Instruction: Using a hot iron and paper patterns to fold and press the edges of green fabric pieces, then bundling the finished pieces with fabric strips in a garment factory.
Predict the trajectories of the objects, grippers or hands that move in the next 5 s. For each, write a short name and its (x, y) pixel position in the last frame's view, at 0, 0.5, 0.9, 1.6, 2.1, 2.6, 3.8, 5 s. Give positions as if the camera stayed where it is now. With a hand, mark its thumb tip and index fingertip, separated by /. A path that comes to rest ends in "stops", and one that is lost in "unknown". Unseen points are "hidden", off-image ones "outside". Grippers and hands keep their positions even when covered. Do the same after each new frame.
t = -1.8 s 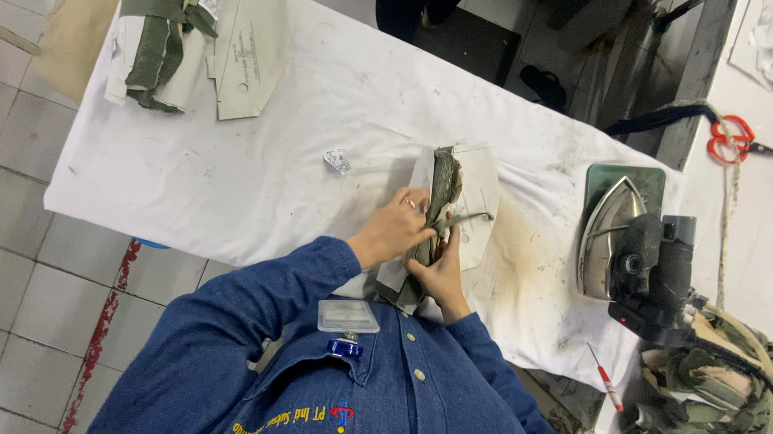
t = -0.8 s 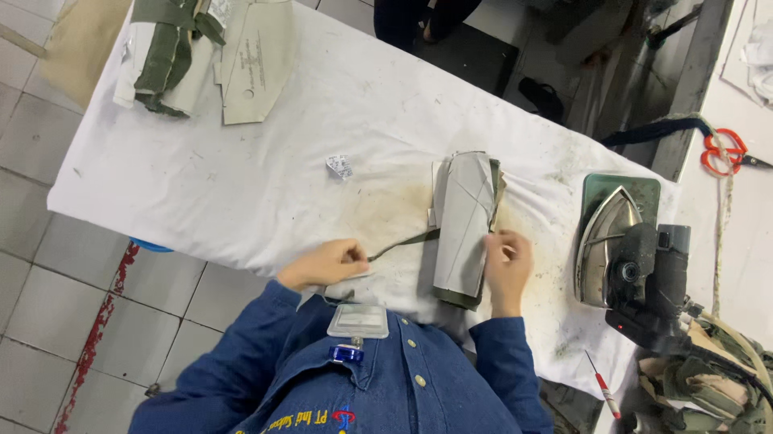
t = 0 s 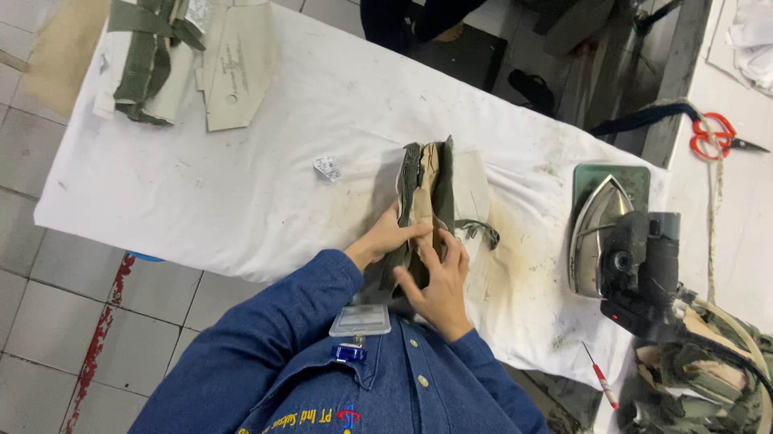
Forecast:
crumpled tan paper: (425, 193) (426, 193) (436, 207) (483, 240) (454, 245) stops
white and brown paper sheets: hidden hidden hidden hidden hidden hidden (208, 180) (178, 177)
white paper wrapper sheet: (401, 199) (391, 200) hidden hidden hidden hidden hidden (352, 286)
left hand: (440, 229)/(417, 204) (435, 258)/(395, 198) (430, 294)/(395, 204) (404, 262)/(380, 225) (403, 283)/(392, 224) (380, 247)/(383, 218) (247, 189)/(228, 163) (384, 227)/(385, 213)
right hand: (402, 270)/(423, 245) (424, 251)/(433, 239) (424, 247)/(440, 260) (481, 276)/(505, 259) (392, 241)/(417, 198) (396, 234)/(418, 207) (435, 232)/(457, 211) (379, 230)/(416, 192)

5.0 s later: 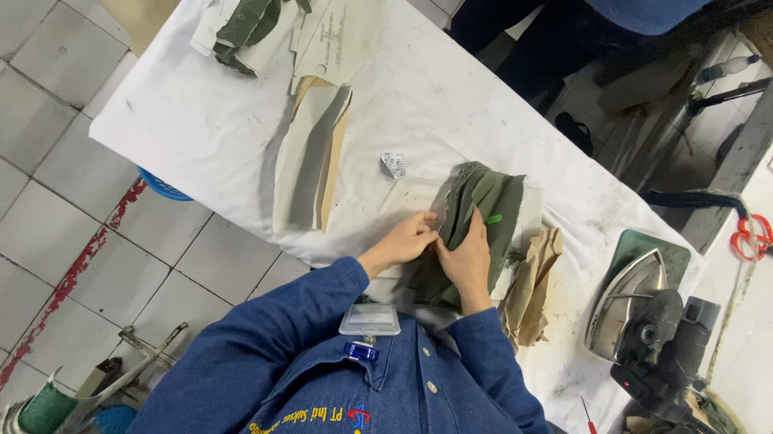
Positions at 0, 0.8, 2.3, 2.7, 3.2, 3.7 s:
stack of green fabric pieces: (473, 231) (489, 243) (472, 226) stops
crumpled tan paper: (531, 285) (531, 285) (557, 291) (552, 322) (544, 305) (632, 363)
white and brown paper sheets: (310, 157) (310, 157) (310, 157) (336, 138) (517, 250) (699, 378)
white paper wrapper sheet: (389, 285) (472, 216) (327, 184) (320, 185) (474, 247) (598, 326)
left hand: (440, 237)/(438, 222) (470, 239)/(466, 233) (327, 202)/(309, 194) (312, 198)/(300, 190) (454, 279)/(447, 258) (521, 319)/(541, 301)
right hand: (434, 239)/(477, 212) (465, 246)/(503, 226) (529, 280)/(563, 272) (537, 315)/(584, 308) (492, 302)/(553, 258) (638, 351)/(698, 369)

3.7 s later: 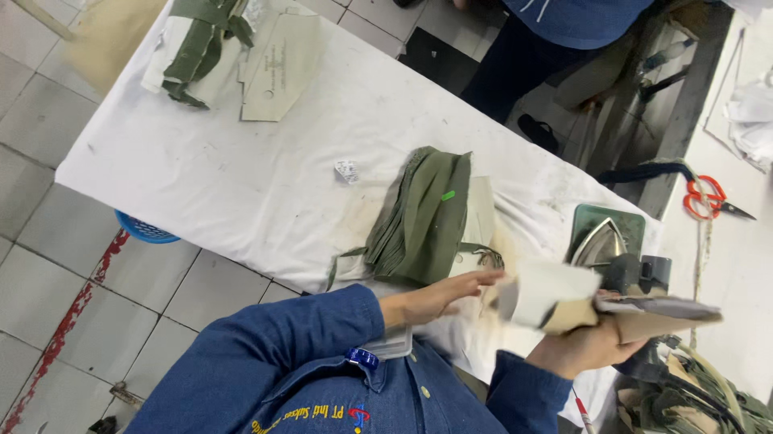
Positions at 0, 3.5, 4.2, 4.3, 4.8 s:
green fabric tie strip: (478, 250) (463, 296) (477, 303) (494, 304) (514, 291)
small printed white label: (347, 171) (360, 170) (472, 258) (484, 272) (496, 292)
left hand: (477, 295)/(500, 278) (361, 175)/(356, 170) (472, 258)/(468, 254) (485, 276)/(482, 273) (494, 295)/(494, 288)
right hand: (592, 309)/(649, 318) (522, 299)/(525, 295) (516, 271)/(514, 269) (517, 278)/(513, 273) (506, 290)/(504, 281)

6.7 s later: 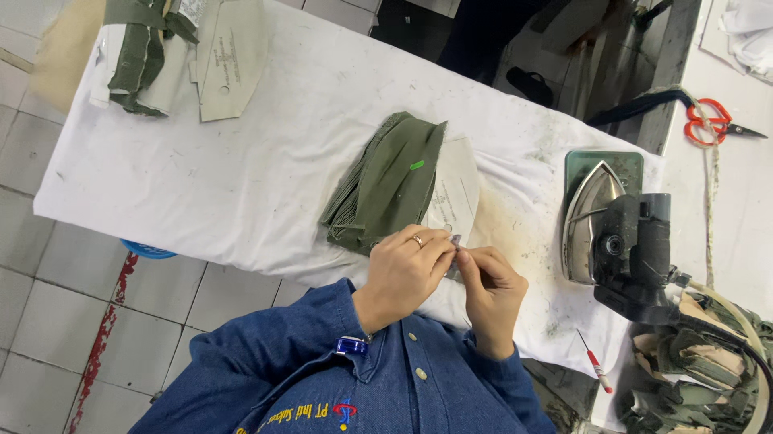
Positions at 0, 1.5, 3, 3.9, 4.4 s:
stack of green fabric pieces: (385, 182) (385, 182) (385, 182) (385, 182) (391, 198)
green fabric tie strip: hidden (411, 285) (139, 74) (201, 148) (201, 148)
small printed white label: (455, 247) (389, 256) (189, 72) (204, 129) (204, 129)
left hand: (453, 253)/(449, 252) (366, 246)/(360, 253) (78, 84)/(109, 96) (242, 180)/(247, 167) (357, 223)/(351, 193)
right hand: (461, 258)/(454, 262) (385, 276)/(371, 245) (165, 36)/(172, 47) (387, 187)/(419, 160) (405, 183)/(381, 159)

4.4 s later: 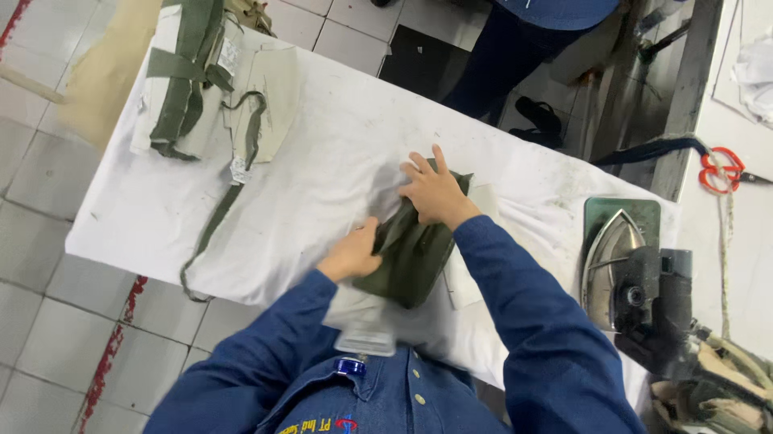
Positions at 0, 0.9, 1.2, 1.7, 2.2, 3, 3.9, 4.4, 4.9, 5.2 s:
stack of green fabric pieces: (415, 241) (479, 280) (470, 280) (476, 278) (477, 277) (468, 279) (466, 284) (466, 280) (462, 283) (460, 286)
white card pattern: (469, 259) (455, 205) (352, 189) (322, 217) stops
bright green sticker: hidden hidden hidden hidden (452, 309) (452, 309) (452, 309) (487, 311) (526, 314) (512, 309)
left hand: (382, 266)/(376, 235) (440, 204)/(431, 197) (312, 205)/(310, 206) (290, 253)/(258, 233) (466, 305)/(472, 265) (456, 299)/(465, 248) (452, 254)/(428, 254) (440, 325)/(467, 298) (450, 304)/(446, 298) (452, 246)/(438, 254)
right hand: (429, 227)/(406, 202) (465, 320)/(497, 297) (465, 316)/(488, 293) (464, 323)/(495, 299) (497, 315)/(526, 308) (482, 253)/(503, 228) (467, 328)/(474, 332) (451, 326)/(462, 312) (523, 321)/(531, 327) (516, 316)/(534, 307)

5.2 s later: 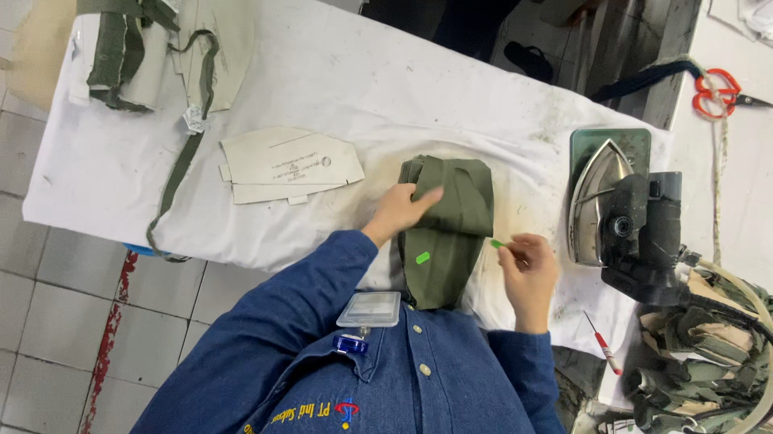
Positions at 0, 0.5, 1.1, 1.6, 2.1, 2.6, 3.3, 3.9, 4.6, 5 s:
bright green sticker: (495, 244) (442, 208) (449, 211) hidden hidden hidden hidden hidden hidden hidden
bright green sticker: (423, 257) (423, 257) (423, 257) (443, 211) (446, 212) hidden hidden hidden hidden hidden
bright green sticker: hidden hidden hidden (426, 257) (445, 238) (466, 216) (447, 207) (447, 207) hidden hidden
bright green sticker: hidden hidden hidden hidden hidden (430, 257) (430, 257) (437, 239) (448, 213) (442, 211)
left hand: (432, 186)/(421, 199) (430, 187)/(414, 183) (417, 276)/(440, 247) (440, 189)/(417, 171) (418, 260)/(441, 243) (429, 171)/(420, 171) (413, 278)/(443, 245) (412, 277)/(444, 242) (442, 193)/(423, 177) (426, 191)/(414, 162)
right hand: (501, 252)/(519, 241) (454, 218)/(480, 216) (438, 259)/(445, 258) (451, 219)/(465, 216) (431, 262)/(438, 257) (473, 222)/(486, 220) (444, 257)/(450, 255) (435, 261)/(443, 258) (459, 213)/(468, 203) (444, 213)/(459, 206)

